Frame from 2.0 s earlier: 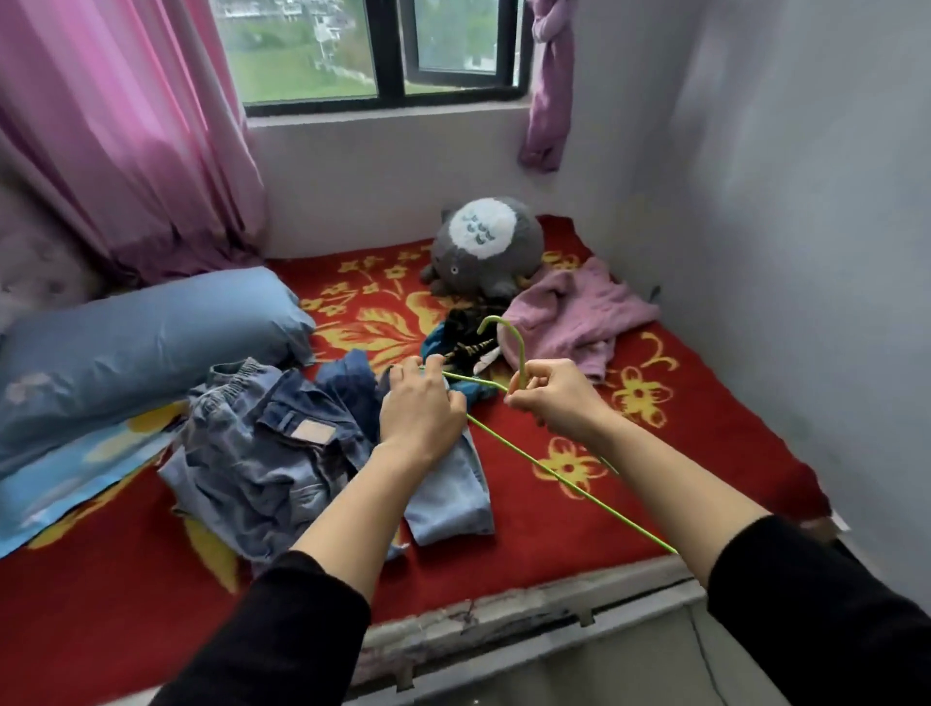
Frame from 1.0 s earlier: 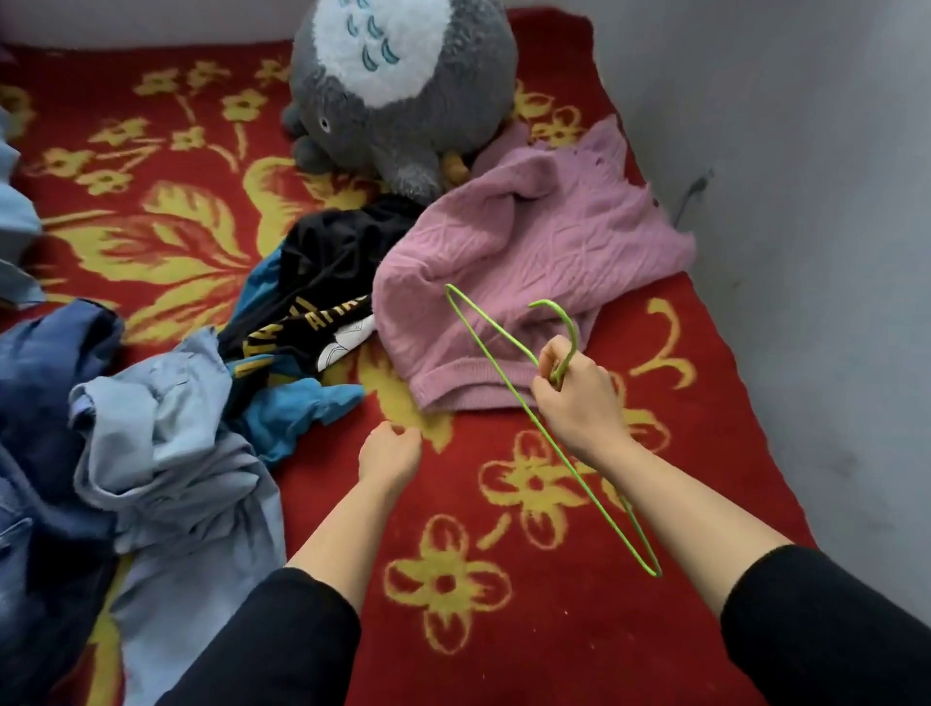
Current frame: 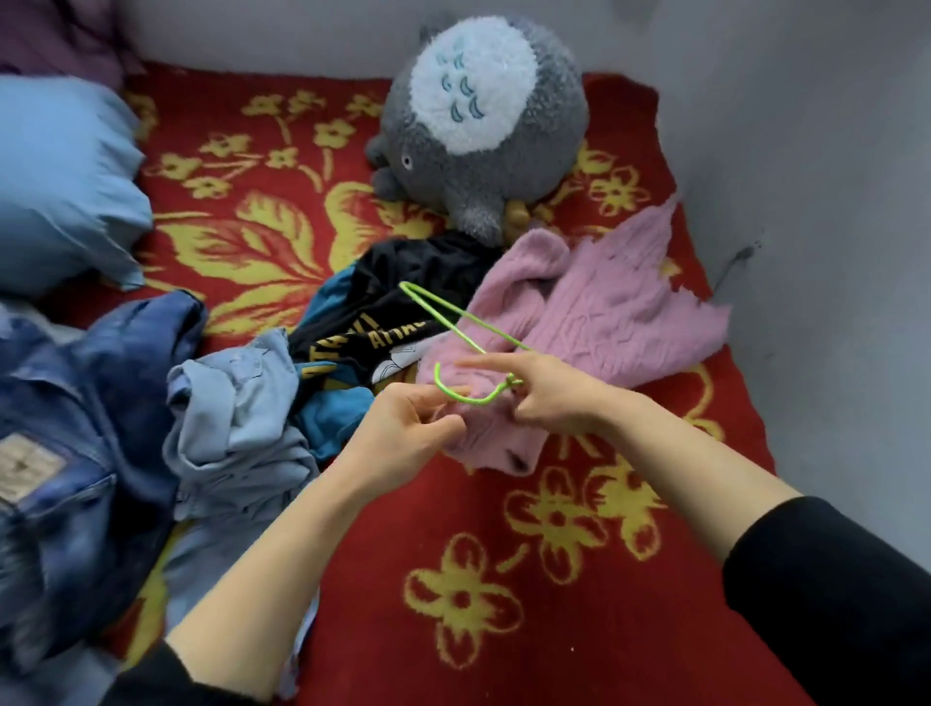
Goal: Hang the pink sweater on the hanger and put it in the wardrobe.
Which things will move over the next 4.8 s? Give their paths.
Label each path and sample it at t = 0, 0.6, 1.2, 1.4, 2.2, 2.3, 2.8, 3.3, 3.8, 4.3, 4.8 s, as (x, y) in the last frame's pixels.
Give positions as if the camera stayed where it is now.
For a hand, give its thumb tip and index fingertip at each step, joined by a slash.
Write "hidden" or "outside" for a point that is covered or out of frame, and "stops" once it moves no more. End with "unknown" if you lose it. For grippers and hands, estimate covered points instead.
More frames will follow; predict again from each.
green wire hanger: (492, 349) (644, 183) outside (896, 318) hidden hidden (445, 295) (368, 271) hidden hidden hidden
pink knit sweater: (567, 328) (482, 333) (337, 419) (328, 573) (331, 695) (339, 687) (310, 625) (342, 624) outside hidden hidden
left hand: (462, 422)/(497, 401) (346, 362)/(372, 396) unknown
right hand: (515, 405)/(456, 365) (476, 139)/(503, 43) unknown

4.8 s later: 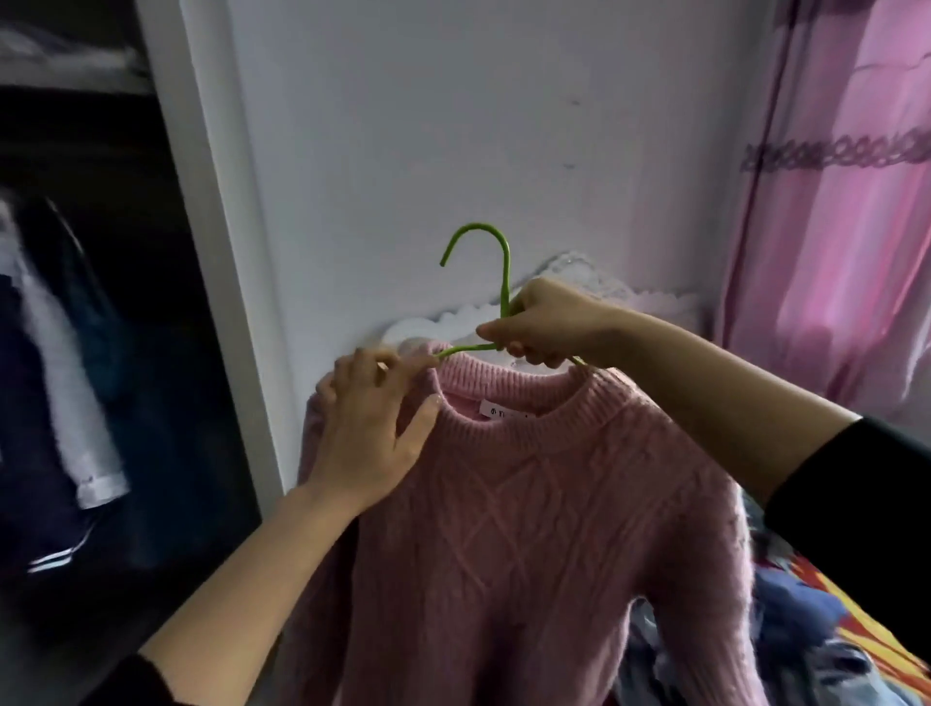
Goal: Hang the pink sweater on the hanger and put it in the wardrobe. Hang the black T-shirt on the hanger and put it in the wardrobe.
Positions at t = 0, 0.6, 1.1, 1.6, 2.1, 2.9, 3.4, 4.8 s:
green wire hanger: (495, 344) (133, 286) (63, 233) (44, 181) (34, 152) (49, 188) stops
pink knit sweater: (531, 546) (276, 450) (205, 376) (178, 302) (159, 255) (149, 283) stops
blue wire hanger: hidden hidden hidden (207, 179) (207, 179) (207, 179) (206, 195) (112, 291)
left hand: (436, 398)/(432, 359) (183, 369)/(188, 342) (109, 300)/(117, 282) (82, 214)/(75, 185) (63, 195)/(31, 131) (107, 165)/(96, 130) (118, 178)/(103, 135) (129, 249)/(138, 223)
right hand: (483, 330)/(503, 350) (192, 286)/(199, 296) (124, 245)/(126, 252) (110, 188)/(111, 193) (88, 162)/(95, 166) (166, 182)/(175, 175) (207, 190)/(215, 186) (120, 267)/(130, 282)

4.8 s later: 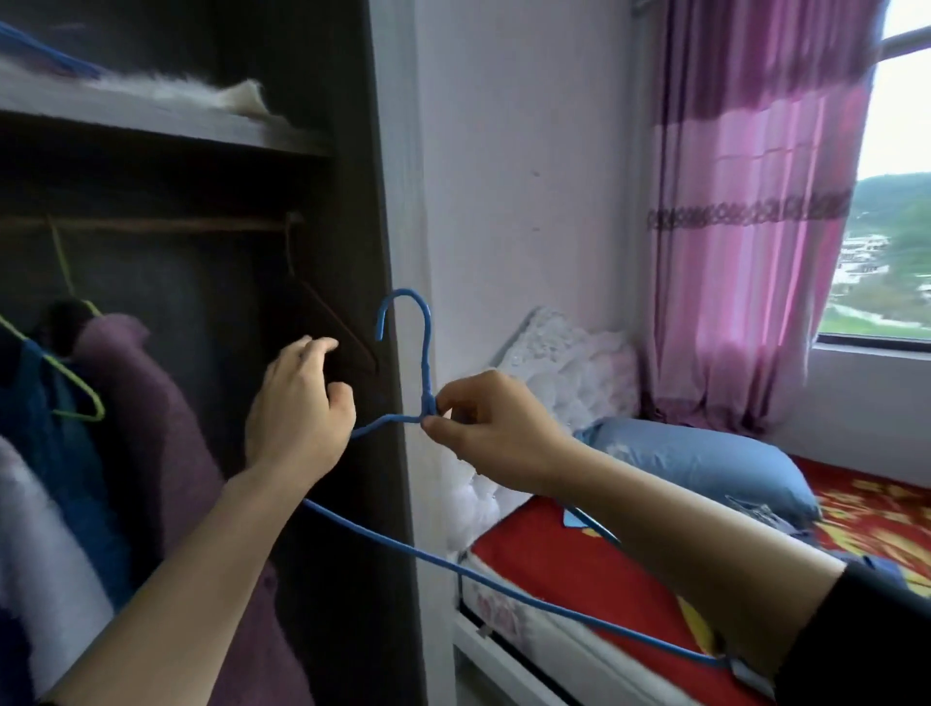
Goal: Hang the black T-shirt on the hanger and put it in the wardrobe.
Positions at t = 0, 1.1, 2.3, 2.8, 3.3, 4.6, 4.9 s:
blue wire hanger: (429, 459) outside outside outside outside outside outside
left hand: (335, 380)/(330, 337) outside outside outside outside outside outside
right hand: (422, 413)/(433, 435) outside outside outside outside outside outside

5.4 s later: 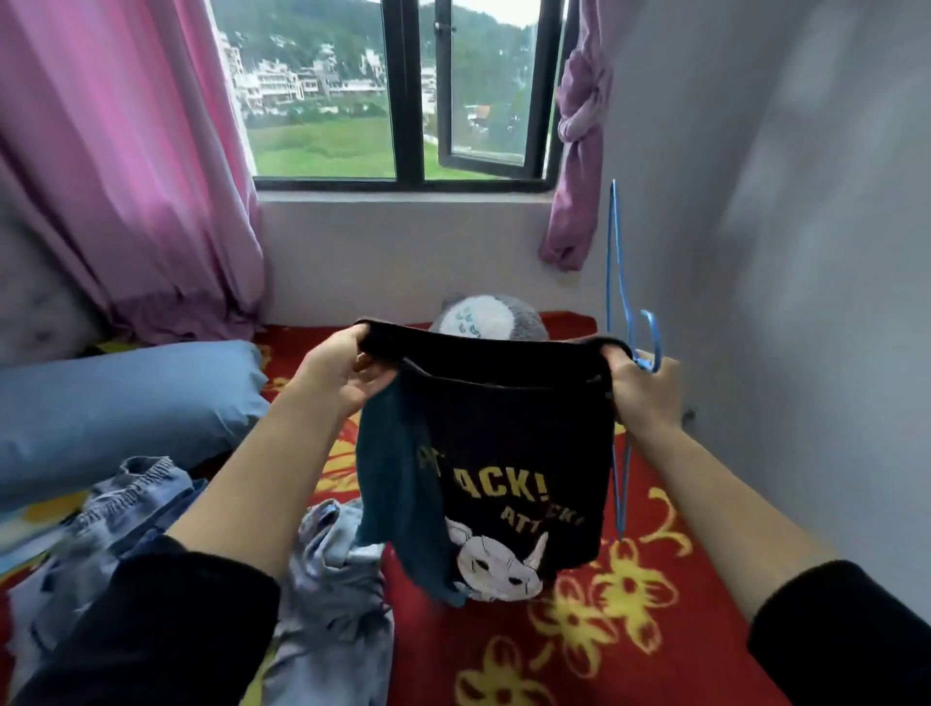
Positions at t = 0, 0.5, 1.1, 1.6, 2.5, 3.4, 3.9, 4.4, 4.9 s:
blue wire hanger: (623, 357) (575, 365) (483, 379) (496, 376) outside hidden hidden hidden hidden
black printed T-shirt with teal sleeve: (492, 466) (484, 588) (461, 549) (456, 531) outside hidden hidden hidden hidden
left hand: (370, 327)/(380, 335) (458, 403)/(464, 412) (370, 353)/(388, 361) (227, 405)/(238, 403) outside unknown
right hand: (603, 343)/(625, 378) (644, 341)/(629, 388) (525, 369)/(526, 394) (508, 365)/(531, 397) outside unknown

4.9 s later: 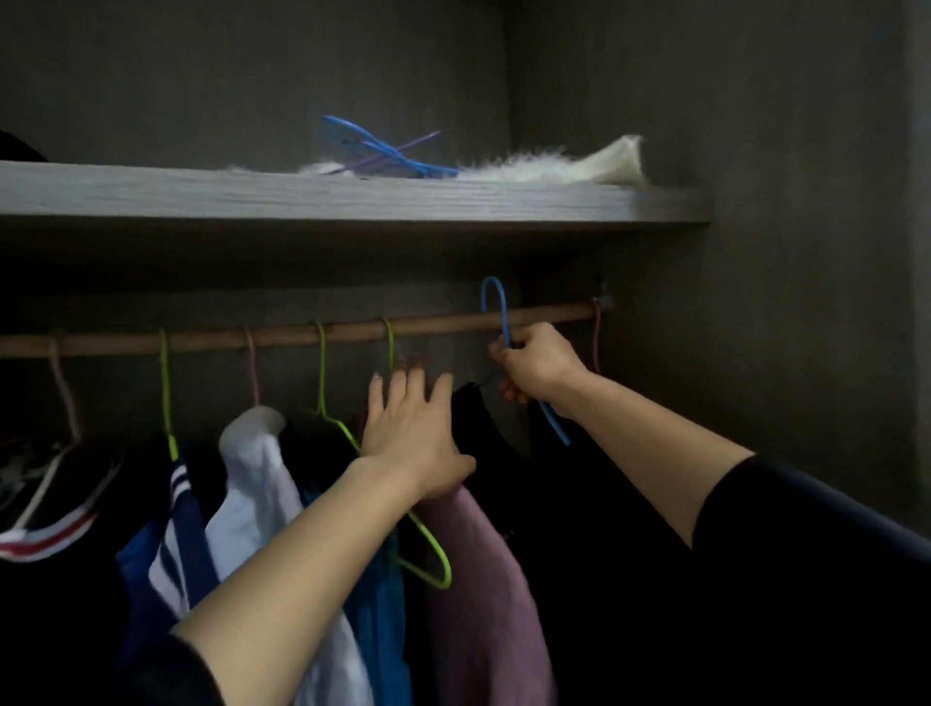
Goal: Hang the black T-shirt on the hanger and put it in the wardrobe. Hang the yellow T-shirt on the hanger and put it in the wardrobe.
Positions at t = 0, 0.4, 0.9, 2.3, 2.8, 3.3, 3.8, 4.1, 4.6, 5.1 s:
blue wire hanger: (512, 371) (471, 378) (490, 404) stops
black printed T-shirt with teal sleeve: (582, 560) (565, 512) (592, 526) (592, 526) hidden hidden hidden hidden hidden hidden
pink wire hanger: (598, 364) (598, 364) (599, 375) outside hidden hidden hidden hidden hidden hidden
left hand: (470, 449)/(445, 359) (444, 405)/(426, 303) (456, 397)/(427, 300) outside/(771, 622) unknown
right hand: (493, 341)/(494, 355) (457, 360)/(455, 368) (570, 353)/(589, 334) outside unknown

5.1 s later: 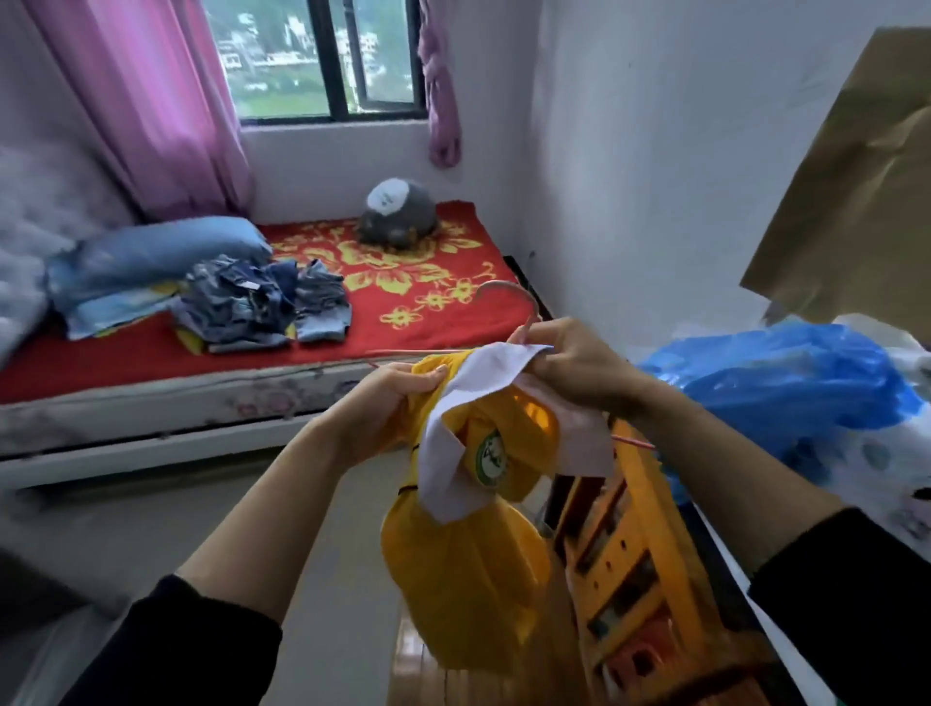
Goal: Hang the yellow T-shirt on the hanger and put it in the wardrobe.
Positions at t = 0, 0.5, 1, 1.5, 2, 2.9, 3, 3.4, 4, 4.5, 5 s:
pink wire hanger: (531, 349) (151, 359) (76, 316) outside outside (13, 310) (13, 318) outside outside outside outside
yellow T-shirt with white collar: (480, 502) (279, 469) (170, 452) (73, 526) (54, 504) (106, 442) (113, 446) (124, 454) (119, 415) (48, 378) outside
left hand: (463, 372)/(462, 388) (155, 411)/(150, 411) outside outside outside outside outside outside outside outside outside
right hand: (505, 359)/(502, 371) (137, 343)/(133, 352) (22, 316)/(47, 334) outside outside (27, 299)/(43, 318) (32, 307)/(43, 322) outside outside outside outside

